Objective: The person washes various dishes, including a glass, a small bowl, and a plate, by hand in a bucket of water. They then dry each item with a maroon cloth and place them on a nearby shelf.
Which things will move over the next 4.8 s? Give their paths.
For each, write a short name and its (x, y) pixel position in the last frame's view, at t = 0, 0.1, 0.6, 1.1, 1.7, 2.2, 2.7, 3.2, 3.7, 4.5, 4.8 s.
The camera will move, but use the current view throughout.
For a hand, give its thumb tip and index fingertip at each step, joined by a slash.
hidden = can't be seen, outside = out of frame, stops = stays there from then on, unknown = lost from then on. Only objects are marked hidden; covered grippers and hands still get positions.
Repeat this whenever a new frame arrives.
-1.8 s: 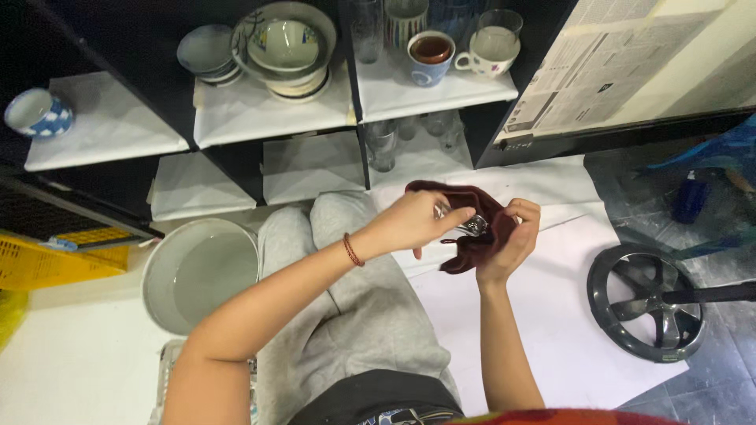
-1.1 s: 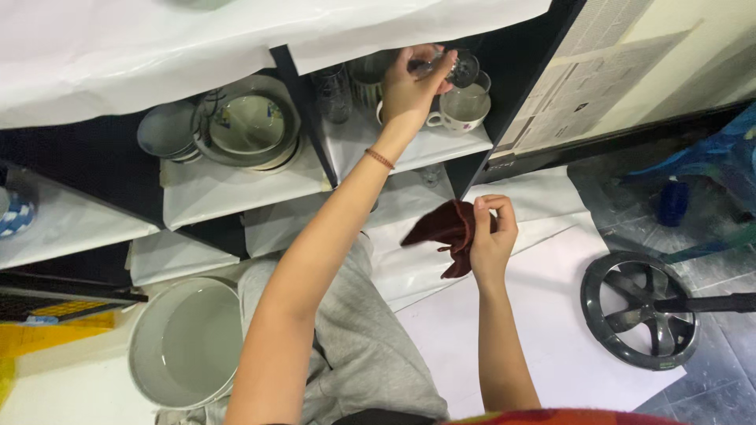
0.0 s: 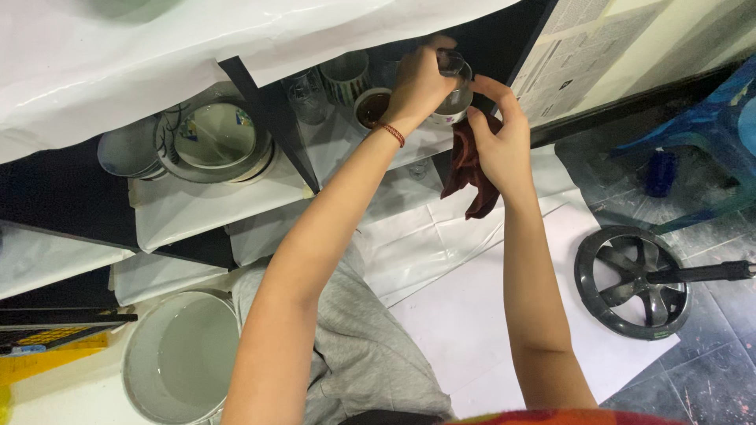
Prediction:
small clear drinking glass: (452, 73) (456, 73) (468, 117) hidden hidden hidden hidden hidden hidden hidden hidden
maroon cloth: (469, 171) (470, 174) (509, 262) outside outside outside hidden hidden hidden hidden hidden
left hand: (460, 78)/(452, 47) (466, 76)/(454, 44) (498, 223)/(499, 192) outside outside outside outside outside outside outside outside
right hand: (472, 109)/(476, 80) (473, 111)/(477, 82) (545, 193)/(529, 183) outside outside outside outside outside outside stops

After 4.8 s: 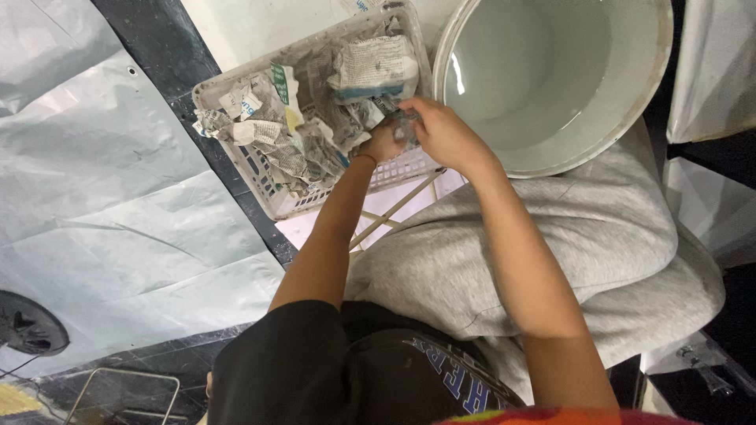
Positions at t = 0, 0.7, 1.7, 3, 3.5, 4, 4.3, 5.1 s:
small white plate with blue print: hidden hidden hidden hidden (363, 116) (360, 127) (379, 97) (386, 83)
crumpled newspaper with teal stripe: (373, 67) (373, 67) (380, 115) (396, 115) hidden hidden hidden hidden
crumpled newspaper with yellow, green and red print: (287, 100) (287, 100) (276, 139) (240, 120) (240, 120) (240, 120) (282, 138) (326, 95)
left hand: (409, 139)/(405, 119) (423, 116)/(417, 114) (335, 127)/(326, 118) (335, 108)/(338, 98) (350, 127)/(344, 110) (318, 134)/(323, 114) (343, 151)/(336, 125) (379, 148)/(380, 139)
right hand: (418, 124)/(404, 106) (416, 116)/(409, 81) (406, 144)/(395, 130) (394, 143)/(390, 131) (375, 126)/(377, 108) (383, 134)/(384, 125) (391, 117)/(393, 106) (382, 102)/(393, 102)

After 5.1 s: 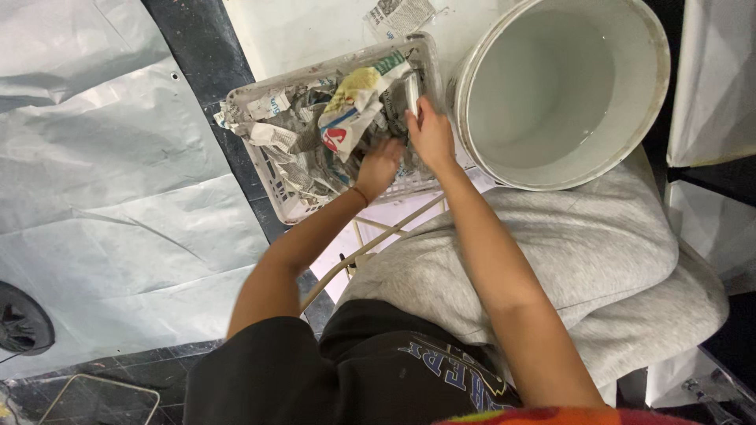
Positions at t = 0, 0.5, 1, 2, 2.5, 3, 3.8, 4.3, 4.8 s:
small white plate with blue print: (412, 94) (417, 71) (560, 106) (562, 80) (560, 95) (560, 91) (545, 99) (549, 117) (546, 109)
left hand: (398, 158)/(400, 150) (378, 131)/(370, 126) (539, 99)/(535, 79) (563, 70)/(534, 76) (557, 76)/(541, 78) (537, 63)/(544, 74) (525, 78)/(511, 96) (560, 81)/(550, 97) (553, 72)/(553, 72)
right hand: (407, 112)/(417, 112) (428, 85)/(425, 93) (554, 147)/(567, 120) (559, 88)/(587, 71) (562, 96)/(592, 88) (585, 88)/(606, 83) (545, 113)/(539, 93) (603, 88)/(570, 112) (591, 82)/(586, 86)

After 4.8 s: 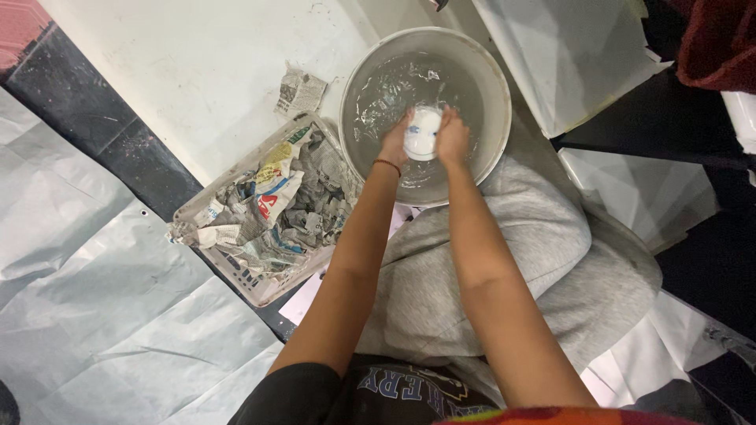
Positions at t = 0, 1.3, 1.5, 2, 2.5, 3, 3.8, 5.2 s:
maroon cloth: (718, 47) (718, 47) (718, 47) (718, 47) (508, 149) (426, 149) (498, 201) (326, 403)
small white plate with blue print: (423, 132) (390, 128) (389, 132) (402, 152) (422, 147) (406, 174) (390, 223) (372, 412)
left hand: (410, 104)/(416, 101) (364, 106)/(400, 106) (401, 133)/(385, 111) (392, 128)/(408, 126) (376, 119)/(433, 97) (382, 147)/(426, 121) (364, 228)/(396, 151) (364, 391)/(394, 395)
right hand: (443, 100)/(447, 102) (388, 158)/(387, 136) (397, 199)/(405, 173) (707, 103)/(750, 76) (530, 197)/(578, 183) (424, 177)/(433, 163) (541, 184)/(553, 176) outside

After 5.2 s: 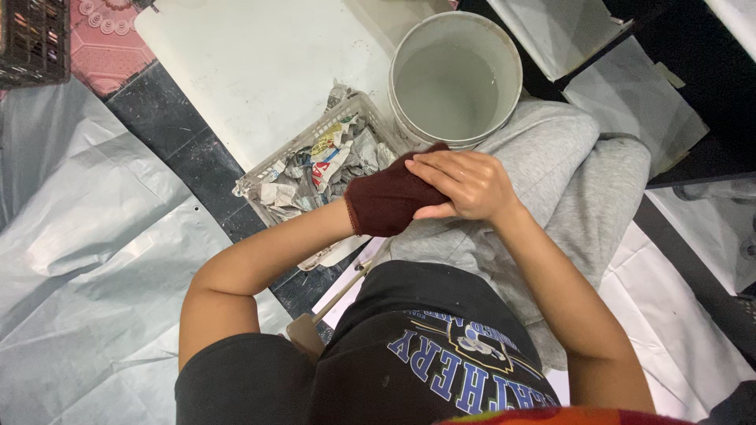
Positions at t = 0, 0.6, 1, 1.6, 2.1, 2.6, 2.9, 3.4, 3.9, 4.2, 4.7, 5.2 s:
maroon cloth: (390, 195) (395, 205) (463, 154) (467, 154) (528, 139) (538, 172) (524, 164) (518, 171) (518, 193) (510, 174) (514, 163) (534, 170)
small white plate with blue print: (431, 183) (424, 192) (481, 155) (469, 143) (535, 122) (540, 156) (522, 155) (517, 161) (510, 183) (510, 165) (510, 163) (529, 168)
left hand: (418, 209)/(446, 198) (433, 223)/(454, 209) (371, 189)/(380, 155) (473, 129)/(453, 102) (538, 80)/(542, 70) (539, 126)/(541, 116) (517, 114)/(521, 106) (508, 129)/(505, 125) (525, 143)/(517, 144) (502, 126)/(501, 128) (505, 140)/(498, 128) (536, 166)/(547, 130)
right hand: (410, 213)/(413, 162) (416, 198)/(418, 168) (497, 162)/(496, 134) (479, 161)/(498, 142) (577, 120)/(558, 130) (572, 130)/(574, 150) (561, 150)/(553, 153) (549, 142)/(547, 159) (527, 167)/(539, 165) (532, 152)/(543, 160) (530, 163)/(542, 152) (532, 177)/(552, 144)

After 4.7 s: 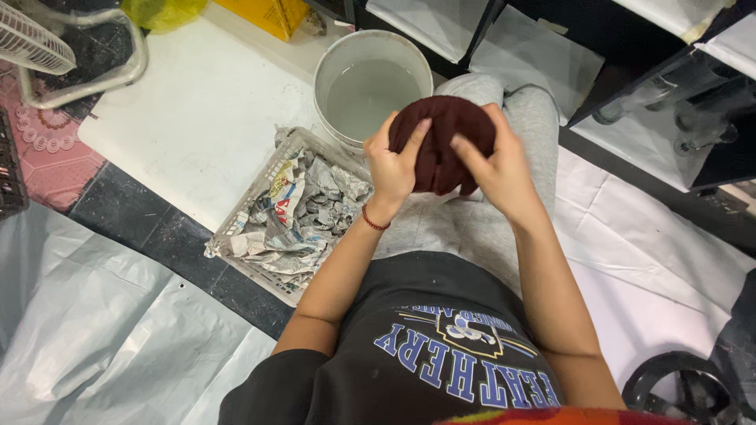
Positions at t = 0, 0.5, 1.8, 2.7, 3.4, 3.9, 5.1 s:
maroon cloth: (442, 142) (453, 146) (524, 150) (491, 156) (540, 148) (531, 176) (454, 155)
small white plate with blue print: (442, 142) (453, 143) (450, 146) (465, 154) (465, 157) (482, 173) (417, 175)
left hand: (429, 122)/(421, 112) (451, 143)/(454, 103) (392, 120)/(455, 103) (429, 126)/(478, 96) (446, 136)/(469, 103) (482, 159)/(478, 142) (439, 185)/(473, 148)
right hand: (457, 136)/(466, 121) (462, 150)/(471, 112) (584, 175)/(598, 158) (453, 198)/(459, 180) (537, 157)/(551, 141) (524, 211)/(534, 163) (413, 196)/(437, 157)

